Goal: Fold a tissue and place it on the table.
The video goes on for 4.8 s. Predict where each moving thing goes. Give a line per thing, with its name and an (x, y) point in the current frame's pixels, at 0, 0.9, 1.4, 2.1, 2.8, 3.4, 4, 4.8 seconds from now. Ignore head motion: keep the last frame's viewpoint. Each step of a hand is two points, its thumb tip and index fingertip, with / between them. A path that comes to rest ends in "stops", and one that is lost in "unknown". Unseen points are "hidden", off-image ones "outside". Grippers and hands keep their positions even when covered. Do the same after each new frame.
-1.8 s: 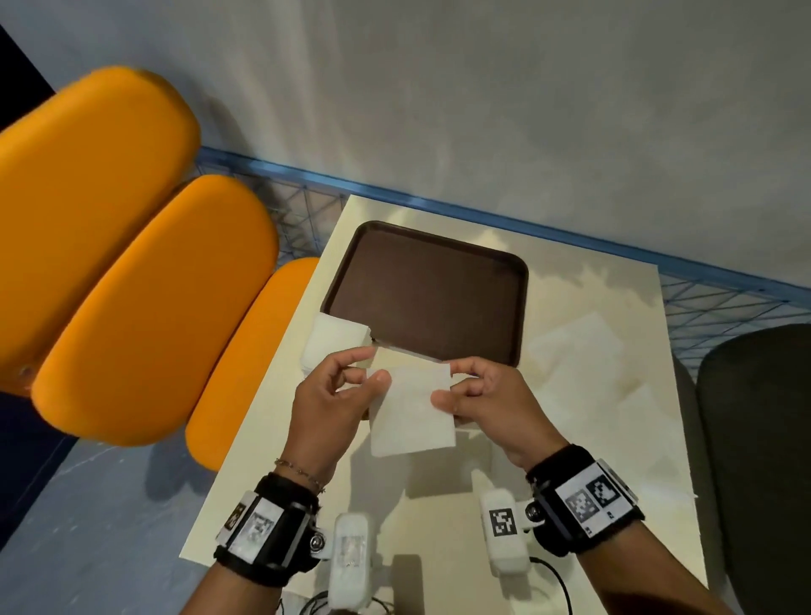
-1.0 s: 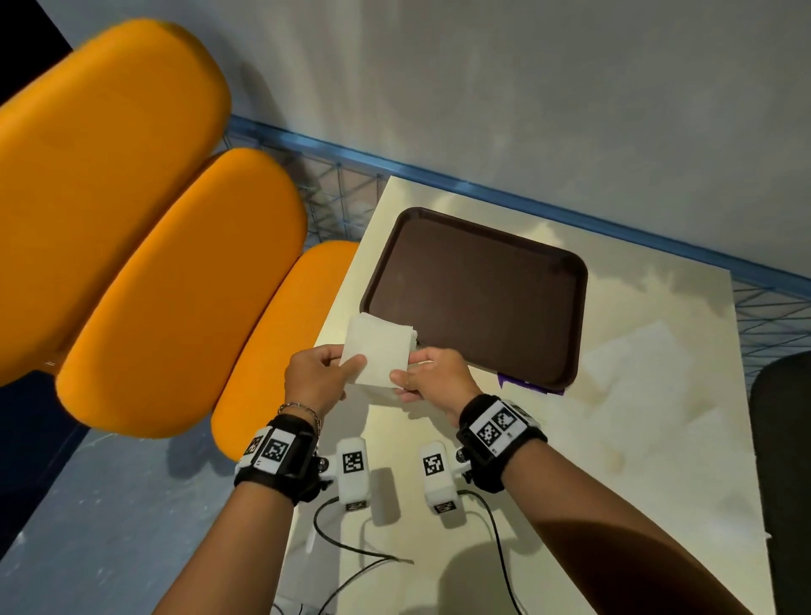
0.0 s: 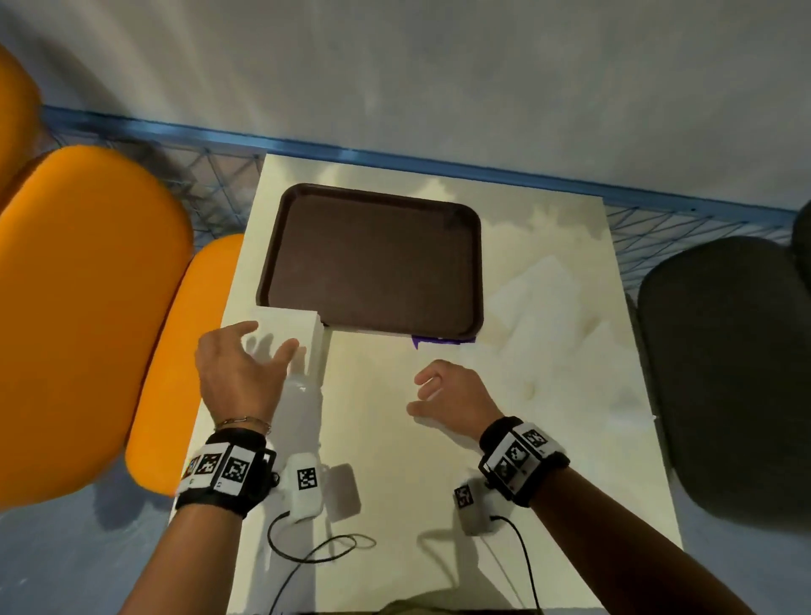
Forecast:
white paper tissue: hidden (485, 388) (589, 464) (628, 460) (682, 497) (707, 475) (681, 440) (646, 429)
left hand: (299, 343)/(262, 328) (501, 405)/(465, 401) (590, 448)/(583, 441) (621, 465)/(605, 447) (679, 509)/(665, 493) (667, 491)/(651, 473) (628, 465)/(619, 442) (615, 440)/(603, 423)
right hand: (417, 414)/(426, 393) (576, 482)/(573, 448) (610, 473)/(607, 391) (658, 463)/(652, 410) (724, 488)/(727, 482) (759, 460)/(743, 450) (712, 426)/(711, 409) (656, 471)/(662, 451)

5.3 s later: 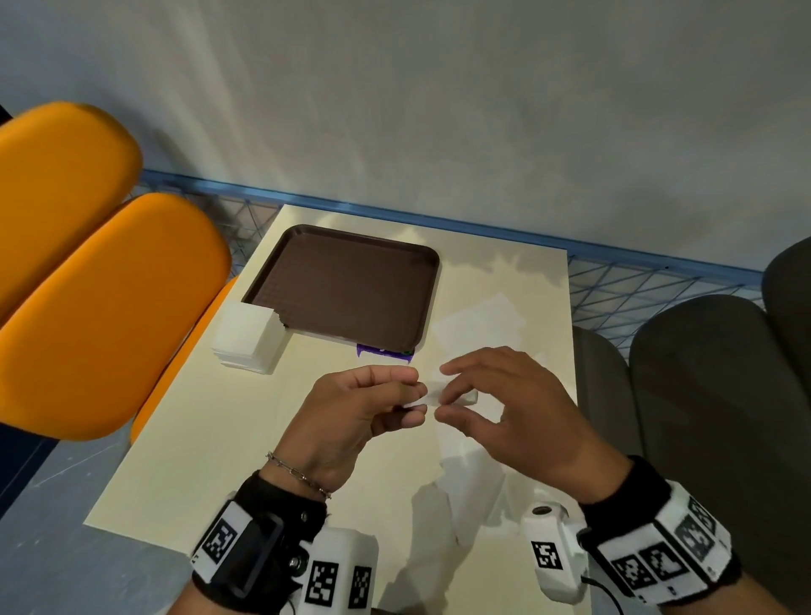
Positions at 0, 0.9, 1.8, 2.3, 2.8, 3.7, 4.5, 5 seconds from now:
white paper tissue: (437, 393) (424, 392) (416, 400) (417, 408) (398, 410) (269, 361) (207, 348) (193, 330)
left hand: (410, 393)/(413, 380) (396, 375)/(391, 345) (388, 376)/(387, 368) (388, 378)/(388, 337) (375, 379)/(367, 378) (260, 340)/(276, 340) (206, 340)/(212, 343) (215, 353)/(217, 353)
right hand: (441, 411)/(447, 400) (452, 391)/(452, 375) (462, 397)/(456, 384) (458, 396)/(458, 391) (434, 412)/(447, 410) (331, 319)/(338, 303) (255, 363)/(263, 366) (233, 359)/(243, 360)

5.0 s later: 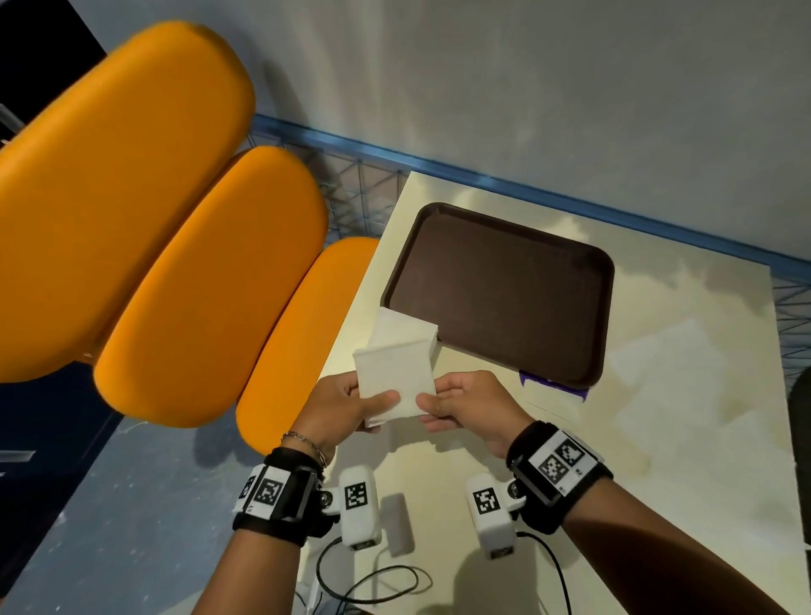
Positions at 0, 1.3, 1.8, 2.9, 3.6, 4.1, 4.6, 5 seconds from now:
white paper tissue: (395, 379) (402, 347) stops
white paper tissue: hidden hidden hidden (689, 508) (771, 593) (808, 596) (765, 569) (722, 546)
left hand: (396, 392)/(391, 387) (391, 343)/(370, 333) (388, 345)/(356, 328) (661, 520)/(633, 499) (741, 519)/(718, 537) (774, 573)/(763, 536) outside/(790, 542) outside/(777, 556)
right hand: (417, 401)/(421, 398) (408, 372)/(424, 375) (432, 373)/(443, 372) (686, 546)/(728, 519) outside/(810, 551) outside outside (776, 501)/(755, 493)

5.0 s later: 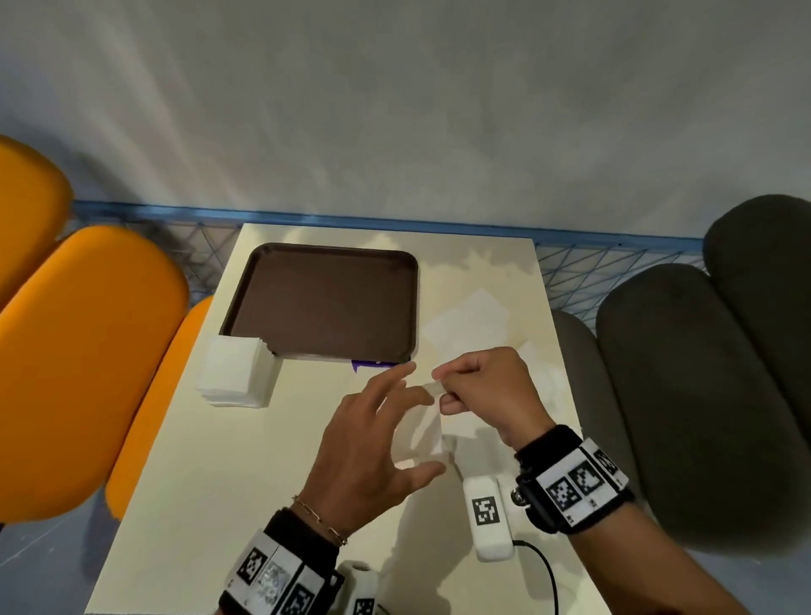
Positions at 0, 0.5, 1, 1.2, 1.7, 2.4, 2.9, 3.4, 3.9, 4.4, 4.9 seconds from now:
white paper tissue: (424, 420) (376, 392) (345, 394) (345, 393) (337, 399) (332, 396) (334, 396) (327, 408) (251, 430) (205, 423) (201, 362)
left hand: (447, 473)/(428, 405) (372, 406)/(377, 397) (339, 394)/(341, 385) (328, 382)/(328, 371) (310, 369)/(307, 355) (302, 373)/(298, 342) (304, 372)/(298, 341) (288, 377)/(274, 344) (225, 394)/(216, 371) (186, 386)/(176, 367) (198, 380)/(204, 388)
right hand: (452, 377)/(435, 375) (419, 385)/(407, 379) (369, 381)/(376, 376) (370, 372)/(378, 375) (357, 369)/(364, 368) (351, 373)/(354, 364) (353, 376)/(355, 363) (366, 358)/(363, 339) (281, 434)/(288, 405) (231, 455)/(234, 426) (232, 365)/(239, 362)

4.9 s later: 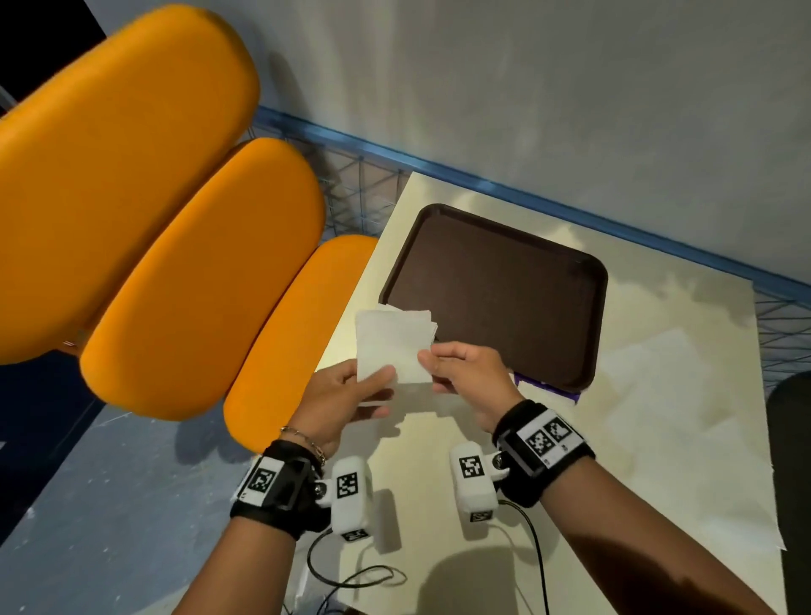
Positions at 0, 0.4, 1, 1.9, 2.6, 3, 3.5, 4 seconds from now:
white paper tissue: hidden hidden hidden hidden (739, 544) (743, 589) (747, 579) (697, 552)
left hand: (390, 366)/(386, 372) (377, 346)/(373, 347) (382, 353)/(358, 346) (618, 501)/(611, 496) (711, 570)/(746, 546) (777, 611)/(747, 591) outside (713, 539)/(679, 521)
right hand: (420, 356)/(425, 353) (408, 351)/(420, 356) (413, 361)/(426, 360) (662, 503)/(705, 496) (742, 526)/(741, 532) (751, 574)/(753, 580) (730, 566)/(718, 537) (708, 525)/(703, 534)

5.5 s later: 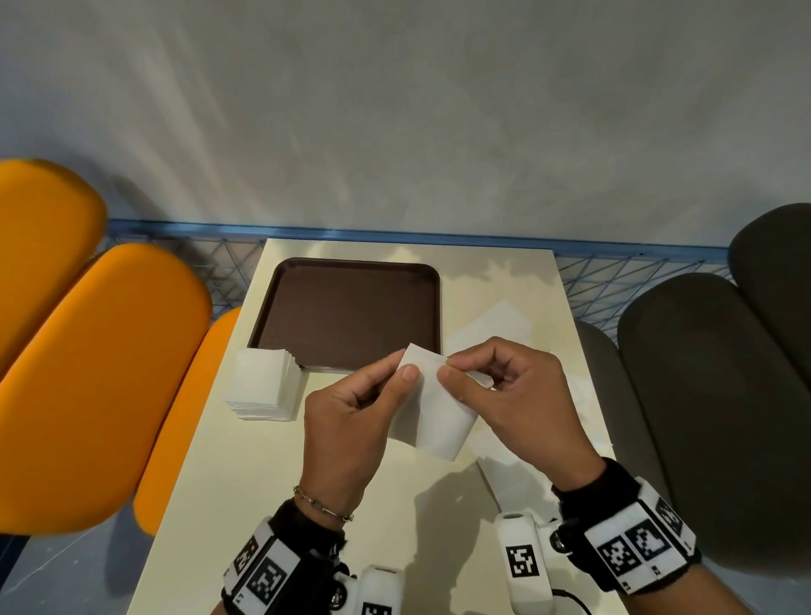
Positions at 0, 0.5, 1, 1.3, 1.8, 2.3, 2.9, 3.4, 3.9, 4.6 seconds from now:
white paper tissue: (435, 403) (417, 407) (380, 417) (334, 419) (277, 408) (249, 441) (242, 372) (249, 372) (250, 373) (262, 372)
left hand: (408, 375)/(403, 351) (386, 369)/(391, 364) (352, 381)/(356, 379) (308, 385)/(313, 384) (251, 385)/(248, 383) (252, 403)/(253, 399) (235, 387)/(228, 386) (245, 387)/(233, 391) (246, 389)/(224, 391) (437, 449)/(430, 439)
right hand: (447, 375)/(453, 371) (445, 400)/(461, 406) (424, 395)/(439, 376) (353, 419)/(366, 376) (302, 432)/(314, 400) (279, 424)/(283, 415) (265, 384)/(278, 384) (270, 384)/(283, 384) (273, 385)/(287, 385) (522, 487)/(554, 470)

